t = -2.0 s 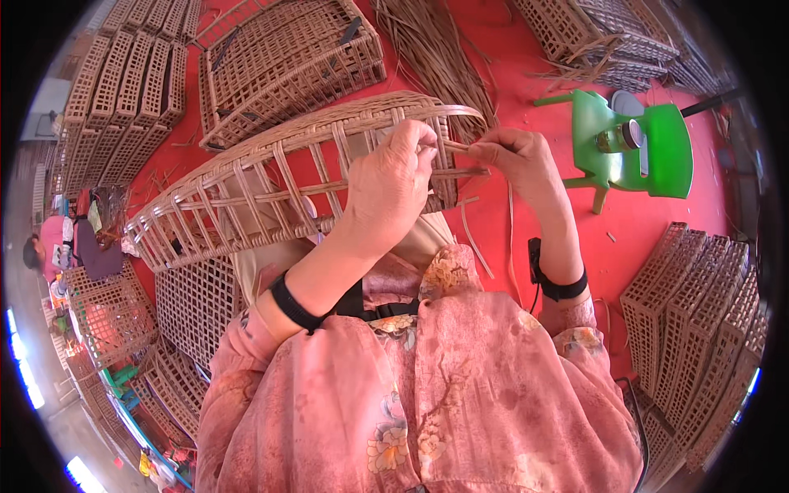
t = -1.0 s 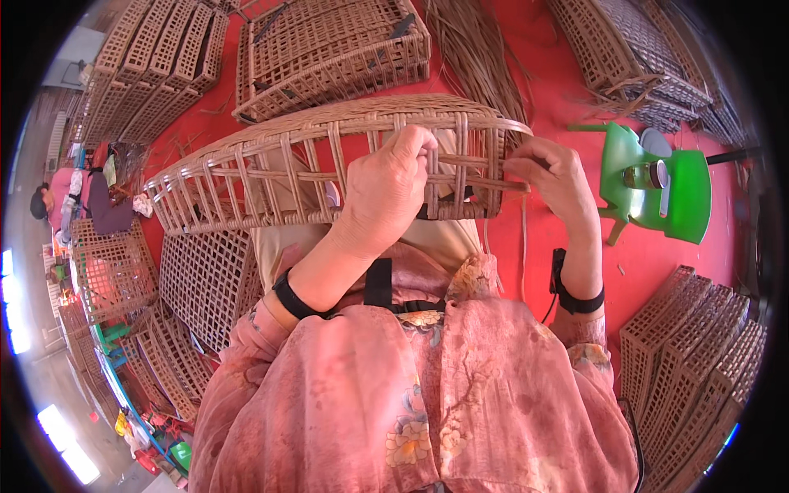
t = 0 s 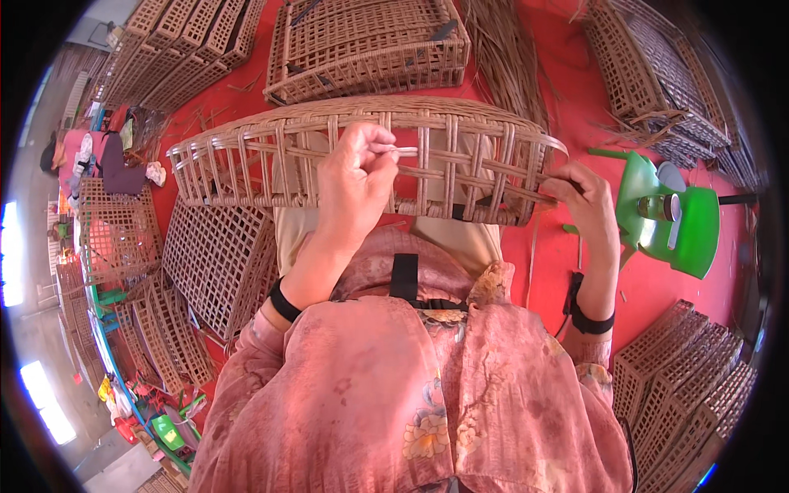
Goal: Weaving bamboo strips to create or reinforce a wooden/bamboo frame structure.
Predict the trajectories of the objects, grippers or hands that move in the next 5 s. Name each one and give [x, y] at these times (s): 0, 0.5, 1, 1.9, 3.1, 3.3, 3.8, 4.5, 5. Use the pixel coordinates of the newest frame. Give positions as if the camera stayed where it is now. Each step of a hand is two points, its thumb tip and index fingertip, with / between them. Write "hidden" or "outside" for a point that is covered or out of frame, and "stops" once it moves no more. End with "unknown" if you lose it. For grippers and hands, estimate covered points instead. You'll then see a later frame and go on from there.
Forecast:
woven lattice basket frame: [364, 158] [359, 160] [355, 164] [351, 169] [333, 158] [333, 158] [338, 157] [275, 168] [330, 162]
long bamboo weaving strip: [481, 164] [458, 160] [456, 170] [448, 181] [420, 157] [422, 158] [424, 168] [251, 212] [300, 209]
left hand: [394, 153]/[387, 139] [356, 153]/[356, 139] [355, 167]/[352, 156] [345, 177]/[350, 165] [367, 170]/[359, 162] [363, 167]/[359, 162] [358, 173]/[357, 166] [221, 238]/[218, 250] [234, 229]/[233, 221]
right hand: [553, 184]/[553, 182] [552, 180]/[553, 181] [556, 181]/[559, 172] [553, 184]/[557, 183] [554, 164]/[560, 161] [552, 164]/[559, 160] [552, 168]/[562, 162] [294, 207]/[276, 178] [336, 259]/[328, 239]

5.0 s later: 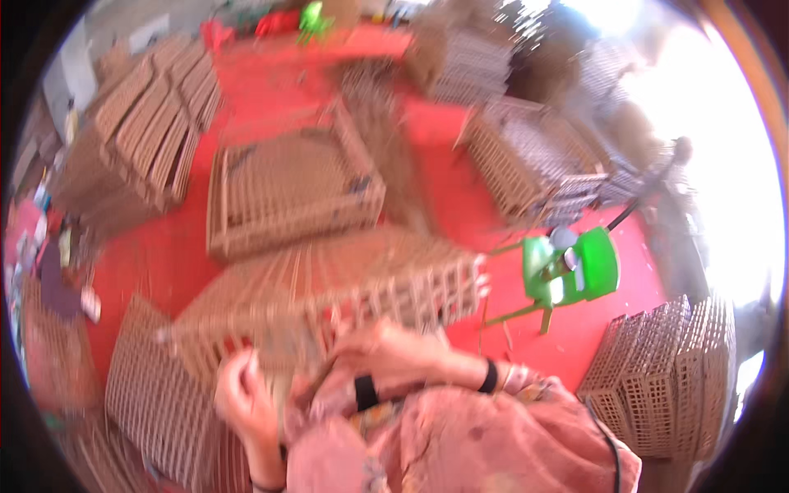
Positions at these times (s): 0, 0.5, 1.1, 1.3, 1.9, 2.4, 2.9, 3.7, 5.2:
woven lattice basket frame: [333, 302] [314, 313] [302, 312] [303, 310] [298, 312] [296, 312] [292, 313] [261, 330] [280, 315]
long bamboo weaving strip: [304, 344] [337, 340] [337, 324] [329, 327] [302, 327] [291, 328] [285, 329] [218, 360] [231, 343]
left hand: [251, 362]/[250, 355] [306, 331]/[301, 324] [301, 333]/[290, 318] [300, 329]/[295, 319] [276, 331]/[268, 327] [269, 332]/[259, 328] [259, 329]/[252, 334] [188, 362]/[179, 357] [210, 342]/[206, 339]
right hand: [349, 376]/[337, 363] [366, 352]/[366, 347] [362, 333]/[370, 335] [357, 333]/[363, 334] [329, 326]/[333, 323] [311, 324]/[317, 321] [310, 327]/[317, 317] [249, 369]/[251, 365] [252, 343]/[253, 337]

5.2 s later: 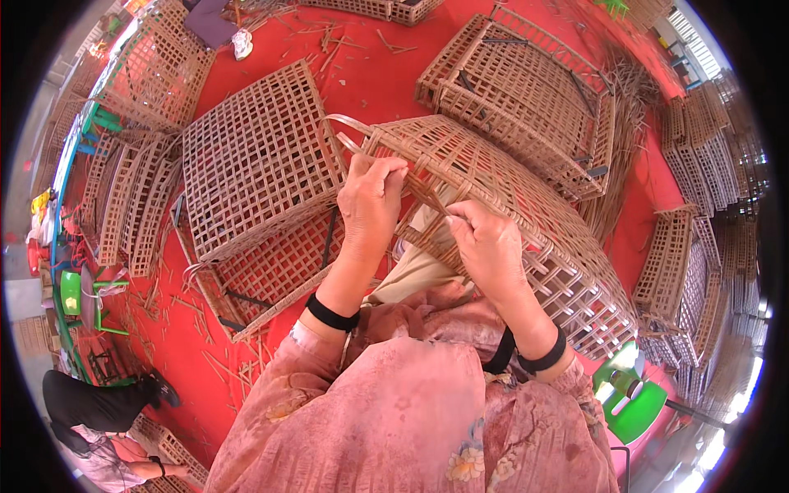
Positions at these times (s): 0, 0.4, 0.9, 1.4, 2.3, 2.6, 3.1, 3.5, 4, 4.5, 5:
woven lattice basket frame: [505, 222] [503, 217] [501, 219] [484, 224] [485, 227] [494, 226] [555, 222] [654, 231] [663, 235] [606, 215] [588, 238]
long bamboo weaving strip: [425, 194] [420, 188] [401, 172] [310, 118] [374, 135] [372, 141] [415, 143] [598, 213] [615, 207] [621, 136] hidden
left hand: [399, 171]/[398, 165] [391, 167]/[382, 153] [357, 143]/[354, 137] [218, 95]/[214, 95] [366, 153]/[361, 143] [374, 144]/[373, 137] [466, 135]/[463, 136] [684, 188]/[671, 180] [702, 193]/[686, 191] [458, 151]/[446, 157] [411, 162]/[406, 157]
right hand: [451, 216]/[454, 210] [444, 201]/[447, 198] [433, 216]/[446, 188] [399, 196]/[400, 147] [379, 233]/[378, 224] [394, 221]/[386, 222] [516, 224]/[460, 235] [665, 261]/[692, 250] [702, 266]/[722, 257] [699, 280]/[716, 266] [675, 280]/[696, 271]

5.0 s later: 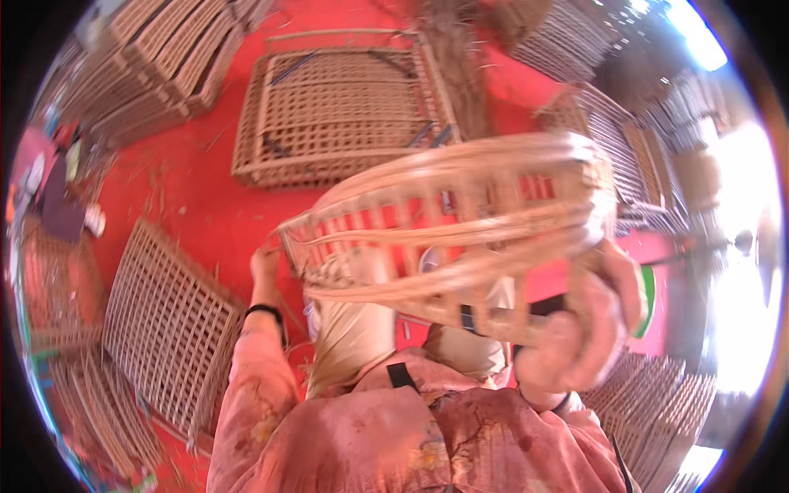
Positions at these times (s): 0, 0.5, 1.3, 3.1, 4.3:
woven lattice basket frame: [456, 228] [384, 223] [385, 267] [290, 124] [396, 205]
thin bamboo strip: hidden hidden hidden [493, 290] [549, 321]
left hand: [271, 249]/[266, 247] [161, 308]/[152, 297] [220, 295]/[212, 292] [115, 207]/[107, 205] [189, 279]/[178, 276]
right hand: [544, 313]/[583, 269] [229, 353]/[205, 334] [262, 353]/[249, 311] [489, 288]/[488, 291] [575, 301]/[571, 299]

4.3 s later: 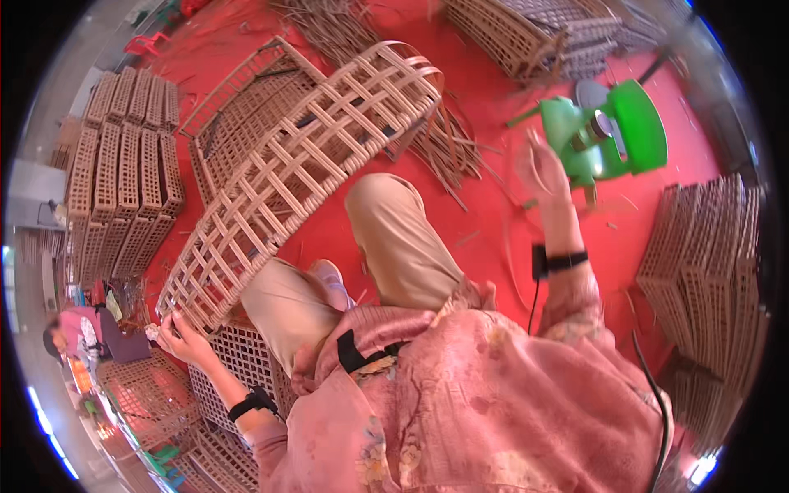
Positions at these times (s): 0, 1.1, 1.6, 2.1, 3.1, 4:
woven lattice basket frame: [296, 179] [266, 172] [260, 165] [260, 165] [239, 201] [265, 196]
thin bamboo strip: [503, 185] [525, 257] [539, 249] [585, 361] [569, 247] [569, 247]
left hand: [175, 314]/[171, 317] [163, 312]/[158, 314] [159, 312]/[155, 314] [157, 313]/[154, 315] [151, 353]/[149, 353] [156, 350]/[148, 349]
right hand: [540, 148]/[532, 148] [561, 300]/[558, 298] [535, 272]/[527, 268] [621, 367]/[620, 368] [462, 182]/[464, 185] [462, 172]/[464, 174]

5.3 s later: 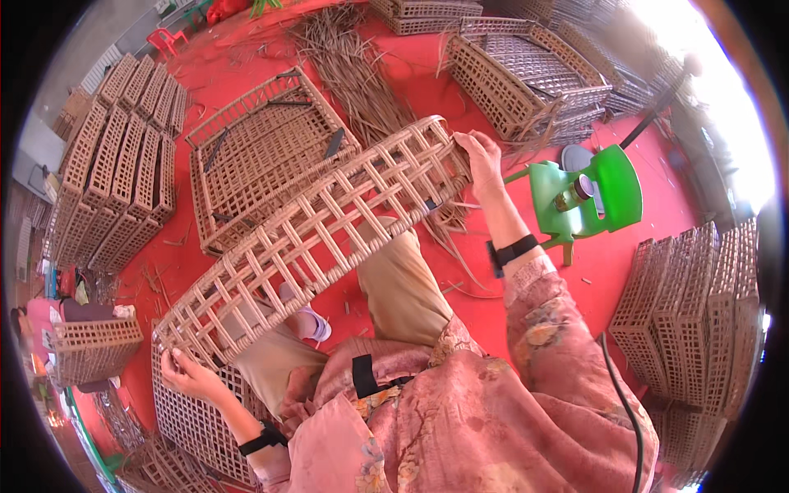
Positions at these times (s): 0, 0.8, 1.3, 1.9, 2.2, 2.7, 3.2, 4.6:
woven lattice basket frame: [314, 234] [315, 248] [326, 255] [343, 276] [350, 282] [352, 284] [348, 280] [346, 280]
long bamboo weaving strip: [459, 253] [501, 266] [513, 258] [514, 271] [515, 267] [495, 254] [500, 246] [479, 254]
left hand: [173, 350]/[165, 350] [141, 317]/[137, 315] [149, 321]/[141, 322] [429, 278]/[433, 269] [488, 250]/[489, 240] [484, 255]/[484, 242] [453, 268]/[461, 260] [416, 284]/[419, 273]
right hand: [459, 137]/[461, 142] [520, 182]/[515, 174] [497, 218]/[495, 218] [496, 238]/[495, 235] [497, 243]/[498, 234] [501, 243]/[501, 239] [523, 229]/[524, 235] [525, 233]/[523, 235]

